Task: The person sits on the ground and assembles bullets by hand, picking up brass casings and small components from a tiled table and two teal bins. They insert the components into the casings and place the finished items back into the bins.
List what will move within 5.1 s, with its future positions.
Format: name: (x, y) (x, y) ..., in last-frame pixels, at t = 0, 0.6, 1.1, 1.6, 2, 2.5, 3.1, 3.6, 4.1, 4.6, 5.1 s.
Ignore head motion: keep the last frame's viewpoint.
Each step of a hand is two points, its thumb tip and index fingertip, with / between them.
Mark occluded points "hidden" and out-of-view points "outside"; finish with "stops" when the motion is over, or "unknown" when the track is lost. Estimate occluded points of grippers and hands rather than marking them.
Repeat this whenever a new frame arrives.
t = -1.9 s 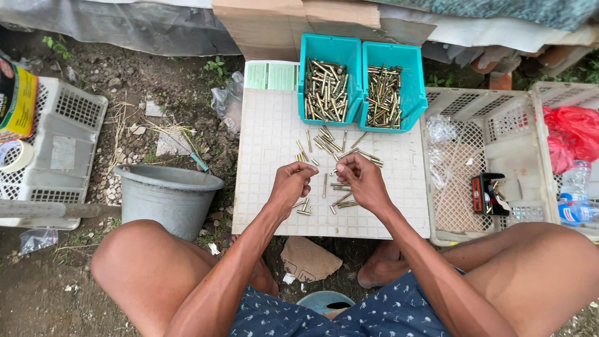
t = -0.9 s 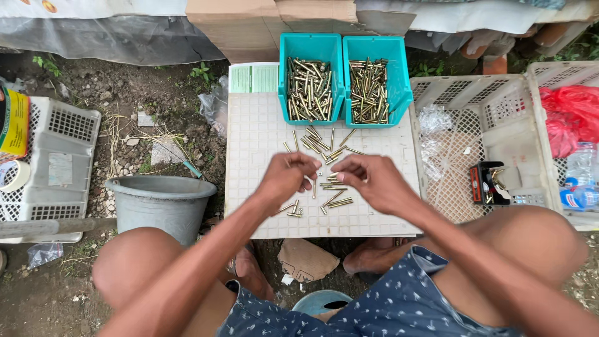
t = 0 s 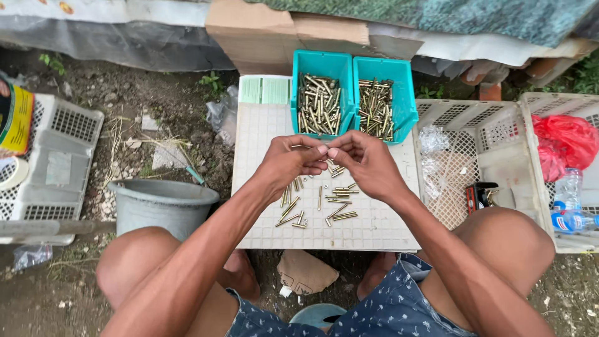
thin brass bolt: (301, 147) (266, 143) (279, 148) (275, 162) (279, 162) (275, 165) (289, 172) (310, 168) (319, 171) (310, 170) (304, 172)
small metal nut: (327, 150) (306, 136) (296, 142) (297, 153) (302, 154) (296, 157) (310, 166) hidden hidden hidden hidden
short brass sleeve: (328, 222) (328, 222) (328, 222) (328, 222) (322, 224) (317, 206) (322, 164) (334, 166) (344, 168) (333, 183) (315, 212)
left hand: (327, 148)/(324, 148) (302, 136)/(300, 135) (290, 143)/(289, 141) (293, 155)/(292, 152) (296, 154)/(297, 152) (290, 157)/(291, 156) (304, 168)/(303, 164) (321, 165)/(324, 166) (328, 170)/(330, 175) (307, 166)/(314, 169) (304, 170)/(307, 171)
right hand: (329, 152)/(328, 145) (322, 200)/(322, 203) (342, 207)/(342, 208) (348, 221)/(349, 221) (324, 226)/(328, 220) (322, 211)/(322, 206) (322, 173)/(316, 160) (342, 165)/(339, 163) (349, 167)/(346, 165) (337, 184)/(337, 181) (326, 200)/(322, 196)

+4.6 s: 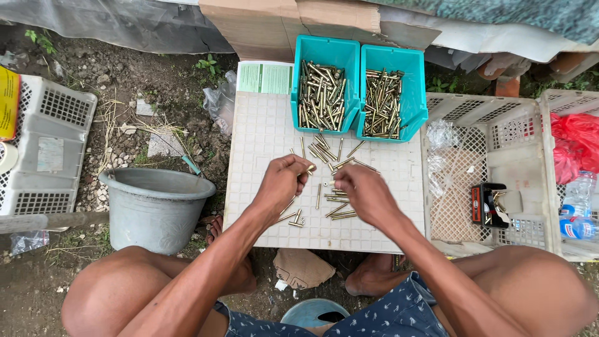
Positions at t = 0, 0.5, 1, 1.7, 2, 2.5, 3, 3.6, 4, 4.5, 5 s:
thin brass bolt: (309, 171) (303, 171) (300, 165) (303, 165) (301, 154) (306, 162) (299, 159) stops
short brass sleeve: (333, 184) (313, 212) stops
right hand: (337, 185)/(337, 182) (325, 199)/(322, 194) (394, 135)/(391, 134) (366, 132)/(366, 132) (393, 120)/(397, 123) (381, 127)/(385, 131) (381, 129)/(386, 131) (379, 125)/(376, 126) (378, 130)/(377, 133) (377, 131)/(377, 133) (383, 133)/(382, 133)

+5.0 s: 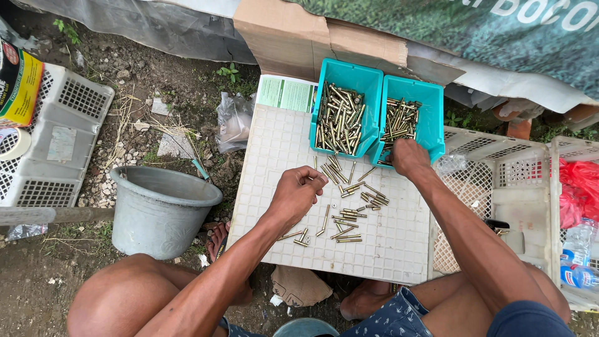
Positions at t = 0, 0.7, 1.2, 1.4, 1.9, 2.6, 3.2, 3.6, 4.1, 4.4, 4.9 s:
thin brass bolt: (312, 179) (316, 177) (336, 175) (339, 180) (338, 186) stops
brass casing tube: hidden (393, 143) (354, 175) (349, 180) (348, 189) stops
left hand: (323, 182)/(327, 183) (327, 181)/(330, 183) (338, 176)/(341, 179) (341, 180)/(344, 185) (341, 186)/(343, 188) stops
right hand: (396, 160)/(394, 160) (394, 151)/(394, 150) (356, 174)/(353, 160) (347, 180)/(346, 168) (346, 195)/(344, 180) (342, 191)/(340, 180) (343, 193)/(342, 182) (345, 192)/(342, 181) (348, 190)/(345, 186) stops

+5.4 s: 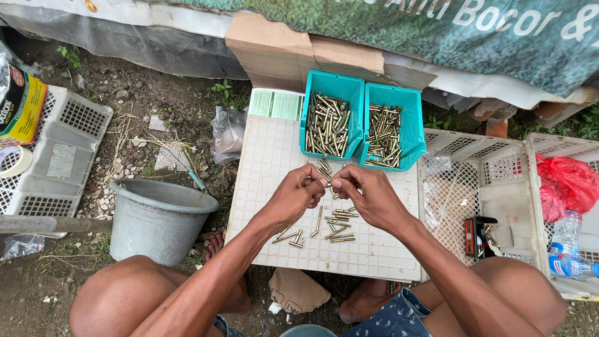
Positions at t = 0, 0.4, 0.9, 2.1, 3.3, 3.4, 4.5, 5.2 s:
thin brass bolt: (323, 184) (324, 184) (325, 186) (325, 191) (313, 198) (313, 197) hidden hidden
brass casing tube: (331, 185) (332, 185) (334, 188) (332, 193) (322, 197) (322, 196) hidden hidden
left hand: (327, 183)/(325, 184) (326, 184)/(326, 185) (329, 187)/(328, 180) (331, 193)/(330, 185) (302, 203)/(298, 217) (302, 202)/(297, 216) (290, 222)/(283, 213) (318, 217)/(313, 208)
right hand: (334, 179)/(333, 186) (334, 180)/(335, 184) (335, 188)/(339, 192) (334, 194)/(345, 203) (335, 192)/(346, 203) (335, 187)/(345, 202) (345, 179)/(342, 191) (386, 147)/(384, 147)

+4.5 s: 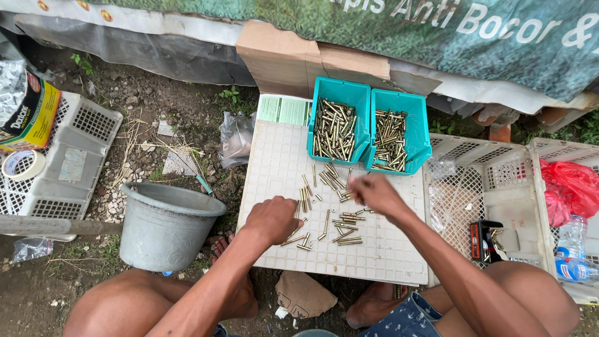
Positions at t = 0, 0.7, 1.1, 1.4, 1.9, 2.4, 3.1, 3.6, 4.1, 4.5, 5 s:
long brass bolt: hidden hidden hidden hidden hidden hidden hidden hidden (383, 151) (368, 177) (356, 176)
left hand: (299, 224)/(292, 215) (326, 219)/(321, 210) (329, 219)/(328, 212) (332, 211)/(334, 204) (331, 218)/(326, 207) (323, 217)/(318, 206) (315, 221)/(311, 206) (316, 220)/(312, 206) (319, 214)/(316, 204) (360, 192)/(362, 184) (351, 192)/(349, 175)
right hand: (354, 182)/(350, 194) (393, 151)/(390, 151) (391, 157)/(391, 161) (388, 160)/(392, 161) (385, 165)/(391, 165) (382, 169)/(388, 166) (383, 164)/(382, 165) (383, 162)/(380, 163) (379, 154)/(380, 152) (372, 171)/(372, 168) (348, 182)/(346, 180)

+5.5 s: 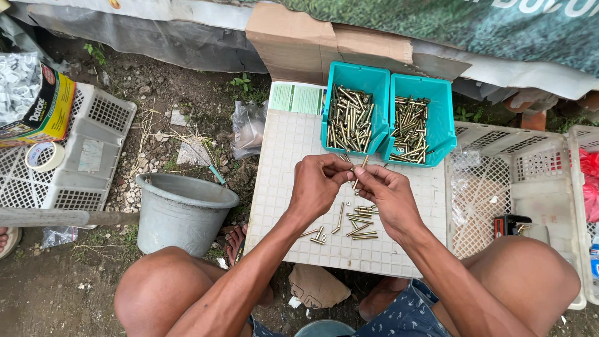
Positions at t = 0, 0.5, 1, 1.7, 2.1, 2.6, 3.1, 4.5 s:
long brass bolt: (360, 171) (364, 178) (365, 178) (355, 180) (354, 185) (349, 198) (338, 194) (329, 185)
left hand: (350, 176)/(354, 165) (351, 186)/(358, 184) (351, 186)/(359, 186) (349, 183)/(352, 172) (345, 188)/(349, 177) (321, 191)/(323, 187) (311, 196)/(315, 193) (322, 182)/(324, 179)
right hand: (356, 168)/(353, 171) (358, 179)/(354, 181) (359, 181)/(353, 183) (362, 186)/(353, 175) (363, 189)/(355, 181) (355, 206)/(352, 201) (349, 203)/(349, 200) (337, 197)/(337, 194)

